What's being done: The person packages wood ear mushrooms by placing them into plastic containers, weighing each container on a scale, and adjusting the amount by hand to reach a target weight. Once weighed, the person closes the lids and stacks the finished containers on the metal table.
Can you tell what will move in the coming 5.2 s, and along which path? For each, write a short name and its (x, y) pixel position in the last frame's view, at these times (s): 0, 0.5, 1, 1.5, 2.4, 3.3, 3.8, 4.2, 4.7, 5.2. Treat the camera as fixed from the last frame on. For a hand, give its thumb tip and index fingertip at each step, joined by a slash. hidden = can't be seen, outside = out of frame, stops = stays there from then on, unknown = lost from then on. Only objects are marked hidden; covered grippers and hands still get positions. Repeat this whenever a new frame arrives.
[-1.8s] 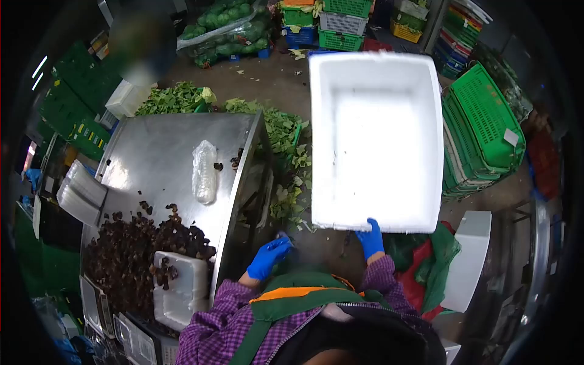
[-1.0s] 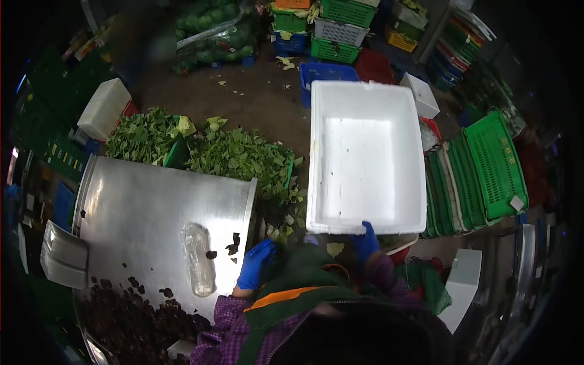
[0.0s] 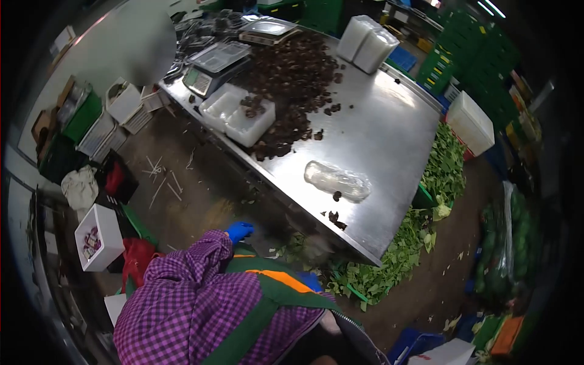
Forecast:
handful of wood ear mushrooms: hidden hidden hidden hidden (272, 85) (240, 60) (216, 54) (216, 57) hidden hidden
handful of wood ear mushrooms: hidden hidden hidden hidden hidden hidden hidden (254, 80) (216, 47) hidden
left hand: (254, 230)/(253, 229) (198, 204)/(201, 203) (170, 223)/(172, 225) (154, 166)/(155, 169) (185, 58)/(189, 57) (207, 56)/(214, 50) (207, 57)/(213, 52) (204, 55)/(209, 50) (208, 52)/(214, 45) (197, 51)/(202, 48)
right hand: (296, 277)/(295, 276) (261, 249)/(266, 248) (183, 170)/(184, 167) (182, 85)/(188, 72) (262, 81)/(270, 81) (233, 52)/(243, 47) (215, 50)/(225, 44) (252, 81)/(256, 79) (215, 49)/(222, 43) (246, 86)/(251, 84)

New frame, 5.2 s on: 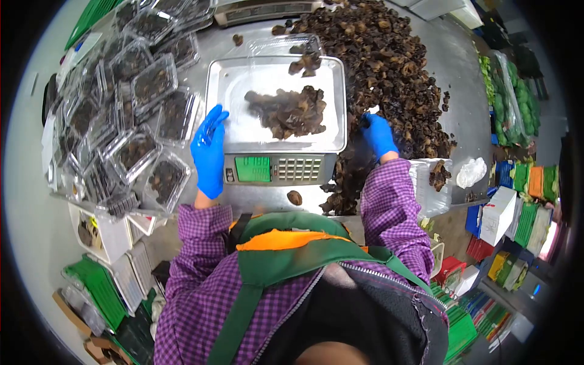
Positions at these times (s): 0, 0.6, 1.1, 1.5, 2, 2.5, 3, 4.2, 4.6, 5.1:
clear plastic clamshell container: (287, 108) (287, 108) (287, 108) (291, 107) (293, 112) (299, 111) (293, 113) (82, 89) hidden hidden
clear plastic clamshell container: hidden hidden hidden hidden hidden hidden (410, 188) (421, 90) (323, 89) (306, 98)
left hand: (220, 127)/(217, 108) (255, 114)/(243, 88) (274, 113)/(275, 89) (248, 73)/(246, 64) (263, 127)/(251, 92) (261, 136)/(249, 107) (230, 137)/(229, 119) (98, 119)/(83, 110) (259, 98)/(255, 77) (283, 116)/(269, 92)
right hand: (363, 125)/(363, 114) (367, 118)/(372, 109) (310, 69)/(312, 46) (301, 78)/(293, 69) (344, 131)/(341, 122) (347, 137)/(348, 126) (390, 204)/(395, 200) (430, 130)/(426, 121) (331, 148)/(326, 126) (397, 61)/(423, 50)

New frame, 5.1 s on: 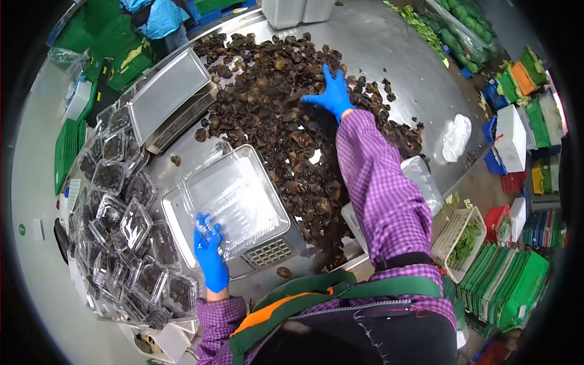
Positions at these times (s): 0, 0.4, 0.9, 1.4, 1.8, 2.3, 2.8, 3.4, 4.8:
clear plastic clamshell container: (233, 203) (228, 208) (219, 210) (223, 217) (223, 217) (223, 217) (223, 217) (223, 217) (229, 209)
handful of wood ear mushrooms: hidden (307, 116) (227, 198) (231, 213) (231, 213) (231, 213) hidden hidden hidden
handful of wood ear mushrooms: hidden hidden hidden hidden (302, 143) (225, 214) hidden hidden hidden
left hand: (217, 233)/(201, 215) (216, 238)/(199, 223) (219, 239)/(206, 220) (209, 241)/(193, 227) (219, 252)/(193, 241) (236, 247)/(191, 234) (211, 243)/(186, 230) (181, 239)/(164, 228) (173, 208)/(181, 196)
right hand: (305, 98)/(324, 65) (308, 128)/(305, 108) (224, 231)/(220, 200) (293, 162)/(311, 120) (300, 152)/(296, 143) (230, 229)/(215, 206) (309, 194)/(299, 181) (321, 182)/(316, 173) (308, 192)/(303, 179)

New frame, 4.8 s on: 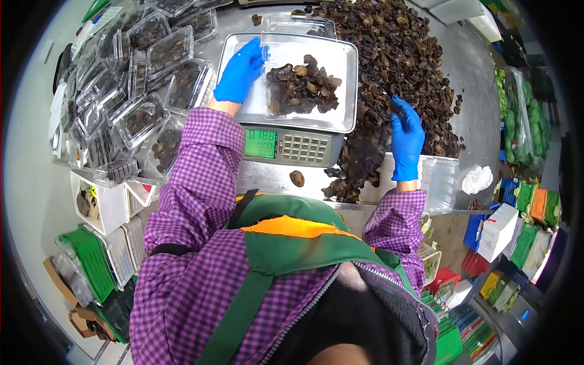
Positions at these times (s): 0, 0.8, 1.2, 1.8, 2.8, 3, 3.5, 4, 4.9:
clear plastic clamshell container: hidden hidden (419, 182) (421, 182) (297, 73) (299, 85) (299, 85) (298, 83) (302, 76)
handful of wood ear mushrooms: hidden hidden hidden hidden hidden hidden (375, 79) (365, 74) (304, 73)
left hand: (253, 41)/(261, 42) (267, 112)/(258, 87) (240, 99)/(240, 84) (279, 79)/(264, 61) (161, 51)/(162, 42) (230, 69)/(225, 55) (257, 77)/(253, 60) (265, 82)/(257, 61) (288, 101)/(275, 66)
right hand: (393, 114)/(395, 101) (342, 111)/(337, 115) (391, 176)/(400, 170) (406, 177)/(403, 176) (301, 115)/(296, 81) (381, 94)/(402, 67) (377, 84)/(375, 77) (366, 84)/(364, 73) (321, 80)/(314, 47)

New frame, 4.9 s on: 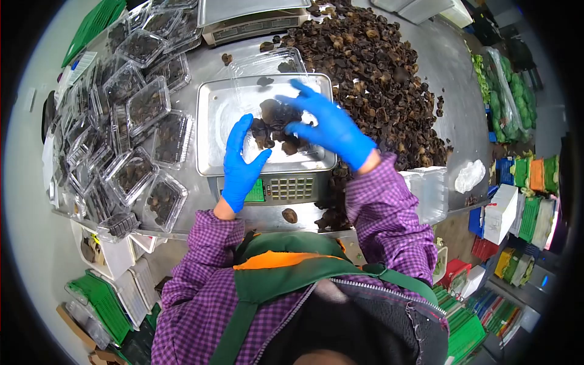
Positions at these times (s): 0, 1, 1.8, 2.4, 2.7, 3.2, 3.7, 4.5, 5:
clear plastic clamshell container: (276, 119) (276, 119) (276, 119) (276, 119) (276, 119) (278, 118) (276, 124) (275, 125) (275, 133)
left hand: (267, 151)/(248, 118) (276, 153)/(256, 121) (270, 161)/(248, 123) (215, 145)/(205, 128) (224, 143)/(216, 126) (217, 92)/(226, 80) (248, 159)/(235, 130) (241, 154)/(234, 130) (231, 150)/(226, 129)
right hand: (295, 128)/(283, 94) (281, 141)/(274, 117) (316, 95)/(313, 89) (361, 145)/(372, 123) (297, 162)/(293, 136) (294, 147)/(292, 137) (325, 132)/(320, 131) (359, 167)/(368, 149) (382, 197)/(386, 191)

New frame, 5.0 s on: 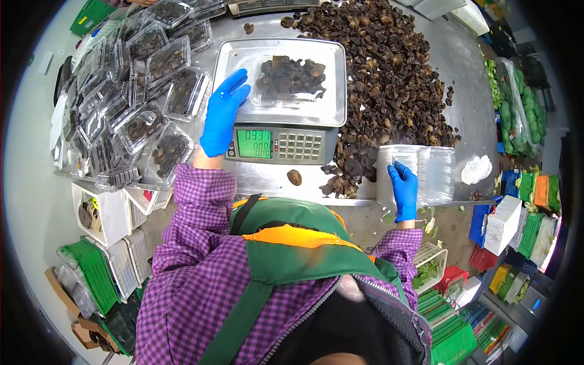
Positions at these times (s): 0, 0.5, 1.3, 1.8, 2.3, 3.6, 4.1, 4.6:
clear plastic clamshell container: (290, 79) (291, 79) (145, 17) hidden hidden hidden hidden hidden
clear plastic clamshell container: (418, 173) (446, 172) (291, 65) (304, 74) stops
handful of wood ear mushrooms: hidden hidden hidden hidden (415, 104) (297, 91) stops
handful of wood ear mushrooms: hidden hidden hidden hidden hidden hidden (402, 105) (307, 70)
left hand: (247, 88)/(244, 73) (268, 75)/(249, 59) (131, 41)/(126, 36) (220, 43)/(224, 38) (262, 66)/(260, 52) (271, 92)/(269, 66) (269, 72)/(272, 52) (297, 44)/(305, 35)
right hand: (390, 167)/(394, 163) (445, 173)/(444, 167) (293, 109)/(288, 85) (409, 91)/(421, 77) (408, 102)/(425, 98) (357, 77)/(359, 55) (398, 109)/(404, 98) (311, 82)/(308, 57)

